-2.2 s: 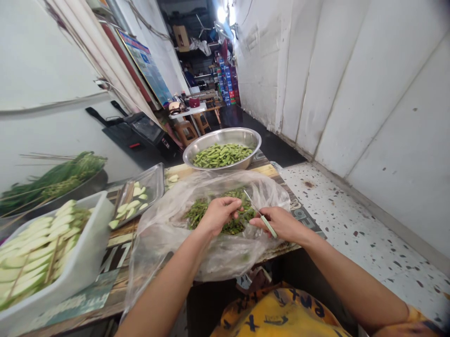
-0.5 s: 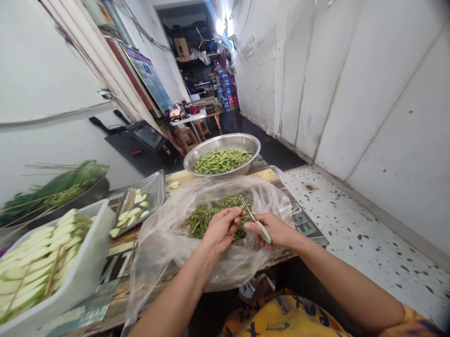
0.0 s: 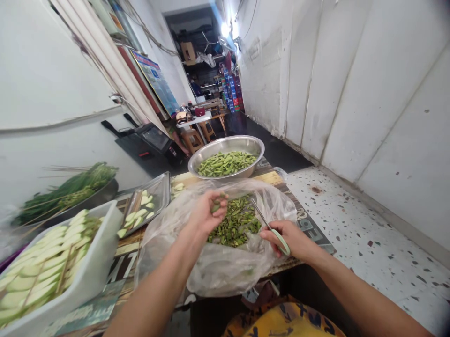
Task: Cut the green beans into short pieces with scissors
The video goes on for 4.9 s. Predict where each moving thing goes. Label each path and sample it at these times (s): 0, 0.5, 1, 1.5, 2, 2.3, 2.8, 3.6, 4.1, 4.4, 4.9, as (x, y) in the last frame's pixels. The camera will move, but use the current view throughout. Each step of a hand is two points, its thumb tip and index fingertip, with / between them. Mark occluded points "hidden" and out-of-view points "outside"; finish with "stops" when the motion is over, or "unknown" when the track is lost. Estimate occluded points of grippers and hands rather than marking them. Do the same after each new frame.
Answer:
scissors with pale green handles: (271, 229) (290, 237) (293, 242) (288, 244) (272, 237) (267, 234) (263, 236) (263, 230) stops
handful of green bean pods: hidden hidden hidden hidden (232, 213) (235, 218) (240, 223) (235, 219) (220, 217) (218, 218) (231, 214)
left hand: (223, 195)/(220, 195) (236, 177)/(238, 176) (246, 195)/(247, 192) (243, 202)/(245, 198) (234, 212)/(237, 210) (241, 218)/(242, 217) (245, 223)/(247, 221) (240, 215)/(235, 216) (224, 210)/(221, 209) (222, 204)/(221, 206) (235, 220)/(238, 216)
right hand: (259, 234)/(266, 242) (278, 241)/(280, 247) (282, 247)/(285, 254) (277, 248)/(282, 255) (260, 244)/(266, 248) (256, 242)/(266, 245) (252, 243)/(270, 250) (250, 235)/(255, 242) (253, 233)/(265, 241) (256, 234)/(260, 239) (254, 237)/(262, 244)

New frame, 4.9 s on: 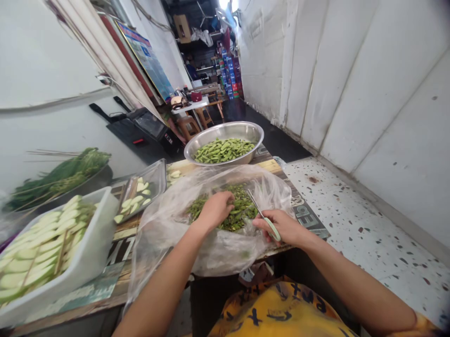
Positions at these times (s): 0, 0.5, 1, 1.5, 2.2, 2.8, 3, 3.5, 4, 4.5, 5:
handful of green bean pods: (229, 201) (233, 204) (235, 203) (233, 199) (218, 198) (229, 198) (236, 205) (231, 201) (234, 201) (222, 202) (230, 210)
left hand: (233, 207)/(236, 203) (239, 204)/(243, 201) (241, 204)/(243, 202) (239, 196)/(236, 196) (220, 191)/(220, 192) (240, 200)/(238, 204) (246, 205)/(243, 211) (241, 203)/(238, 206) (245, 199)/(238, 201) (228, 197)/(223, 194) (235, 212)/(236, 213)
right hand: (251, 223)/(259, 229) (249, 226)/(258, 232) (249, 222)/(263, 230) (250, 223)/(252, 234) (255, 214)/(256, 224) (252, 224)/(265, 235) (251, 229)/(256, 235) (250, 225)/(262, 231) (247, 224)/(255, 232) (253, 217)/(261, 226) (251, 223)/(260, 231)

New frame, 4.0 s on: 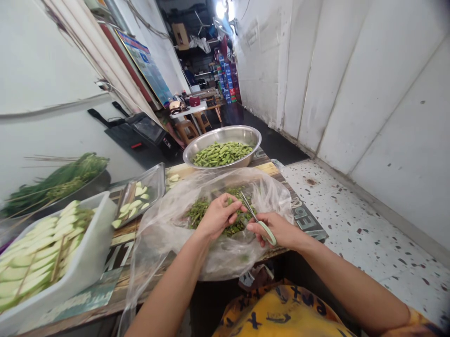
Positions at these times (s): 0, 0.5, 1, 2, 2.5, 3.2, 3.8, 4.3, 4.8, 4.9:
handful of green bean pods: (233, 203) (221, 204) (229, 213) (232, 210) (231, 216) (229, 209) (233, 204) (228, 197) (236, 206) (236, 206)
left hand: (244, 201)/(237, 203) (227, 199)/(222, 196) (234, 214)/(234, 215) (245, 210)/(241, 215) (242, 216)/(238, 221) (240, 207)/(235, 208) (242, 207)/(243, 206) (239, 199)/(237, 200) (242, 206)/(241, 207) (242, 206)/(241, 208)
right hand: (246, 226)/(254, 234) (251, 218)/(260, 228) (250, 224)/(259, 233) (245, 231)/(261, 240) (247, 234)/(264, 241) (243, 227)/(259, 237) (253, 220)/(258, 229) (251, 227)/(263, 236) (244, 226)/(258, 234) (244, 226)/(261, 235)

